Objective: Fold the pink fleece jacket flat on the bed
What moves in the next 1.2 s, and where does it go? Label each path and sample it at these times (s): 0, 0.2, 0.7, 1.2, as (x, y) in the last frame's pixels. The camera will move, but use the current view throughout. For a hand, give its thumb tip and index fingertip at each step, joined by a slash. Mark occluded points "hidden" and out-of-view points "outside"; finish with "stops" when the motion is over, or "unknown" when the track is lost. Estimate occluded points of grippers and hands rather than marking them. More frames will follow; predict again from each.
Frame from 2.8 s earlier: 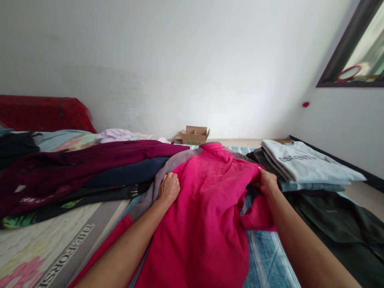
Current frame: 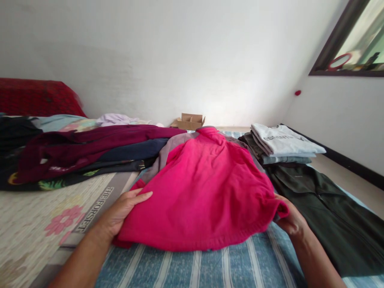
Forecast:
left hand: (155, 195)/(158, 189) (155, 195)/(157, 192) (152, 197)/(151, 193) (151, 208)/(151, 203)
right hand: (267, 199)/(268, 196) (278, 212)/(273, 202) (290, 216)/(285, 205) (286, 215)/(287, 204)

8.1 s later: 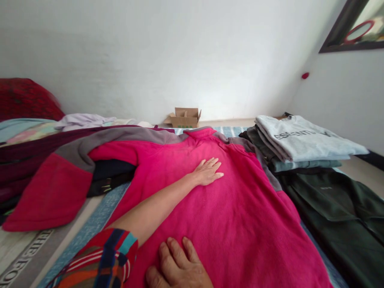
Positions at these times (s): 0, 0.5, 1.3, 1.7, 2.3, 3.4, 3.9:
left hand: (224, 172)/(222, 163) (210, 190)/(209, 177) (202, 216)/(205, 205) (205, 213)/(206, 212) (201, 203)/(202, 207) (203, 202)/(204, 210) (205, 208)/(207, 212)

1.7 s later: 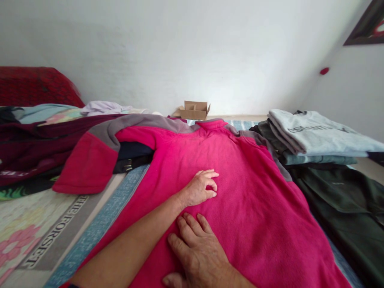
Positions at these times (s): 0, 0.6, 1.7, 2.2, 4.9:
left hand: (215, 195)/(216, 194) (212, 185)/(213, 189) (213, 185)/(214, 192) (215, 190)/(217, 194) (243, 173)/(237, 165)
right hand: outside/(167, 238) outside/(167, 240) (164, 287)/(167, 238) (166, 283)/(163, 231) (165, 277)/(159, 236)

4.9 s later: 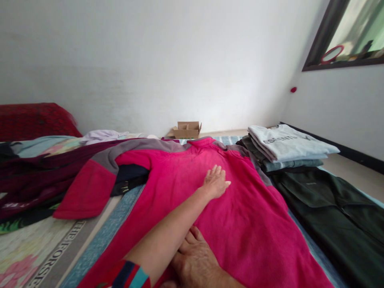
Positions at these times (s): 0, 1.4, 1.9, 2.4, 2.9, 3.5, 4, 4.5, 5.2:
left hand: (231, 183)/(227, 176) (180, 159)/(182, 158) (181, 161)/(181, 162) (184, 177)/(183, 171) (184, 194)/(181, 184) (168, 206)/(168, 194) (167, 204)/(164, 190) (164, 199)/(163, 188) (162, 196)/(162, 188)

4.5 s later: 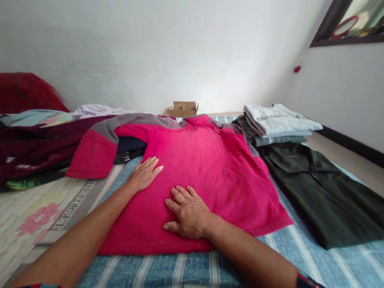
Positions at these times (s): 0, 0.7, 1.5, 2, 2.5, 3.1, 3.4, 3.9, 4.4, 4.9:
left hand: (161, 168)/(159, 160) (159, 166)/(158, 160) (159, 168)/(160, 163) (185, 214)/(189, 195) (185, 229)/(188, 229) (186, 210)/(186, 215) (186, 208)/(184, 214) (190, 214)/(186, 216) (190, 210)/(182, 216) (190, 205)/(184, 211)
right hand: (162, 230)/(165, 202) (172, 213)/(168, 207) (195, 223)/(193, 202) (206, 273)/(195, 224) (208, 226)/(206, 229) (207, 209)/(214, 213) (205, 217)/(214, 216) (207, 212)/(217, 216) (207, 208)/(207, 206) (198, 216)/(198, 211)

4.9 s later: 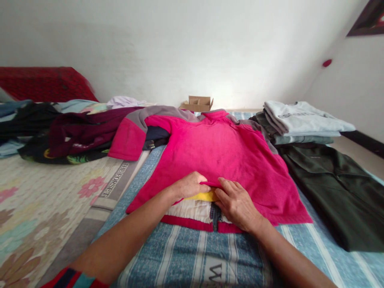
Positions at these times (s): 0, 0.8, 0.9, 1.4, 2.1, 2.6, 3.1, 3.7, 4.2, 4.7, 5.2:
pink fleece jacket with gray panels: (216, 162) (216, 163) (216, 163) (215, 165) (207, 164) (207, 164) (207, 164) (207, 155) (210, 146) stops
left hand: (209, 190)/(204, 194) (208, 195)/(200, 197) (206, 200)/(197, 200) (207, 224)/(199, 220) (200, 218)/(205, 195) (219, 180)/(222, 169) (244, 138)/(244, 136) (242, 143)/(243, 137) (247, 143)/(244, 137) (248, 143)/(246, 139) (251, 138)/(248, 134)
right hand: (217, 199)/(216, 196) (222, 202)/(225, 211) (223, 205)/(228, 216) (227, 232)/(228, 230) (224, 215)/(220, 201) (259, 167)/(255, 165) (274, 156)/(275, 158) (274, 149)/(273, 152) (296, 97)/(294, 93) unknown

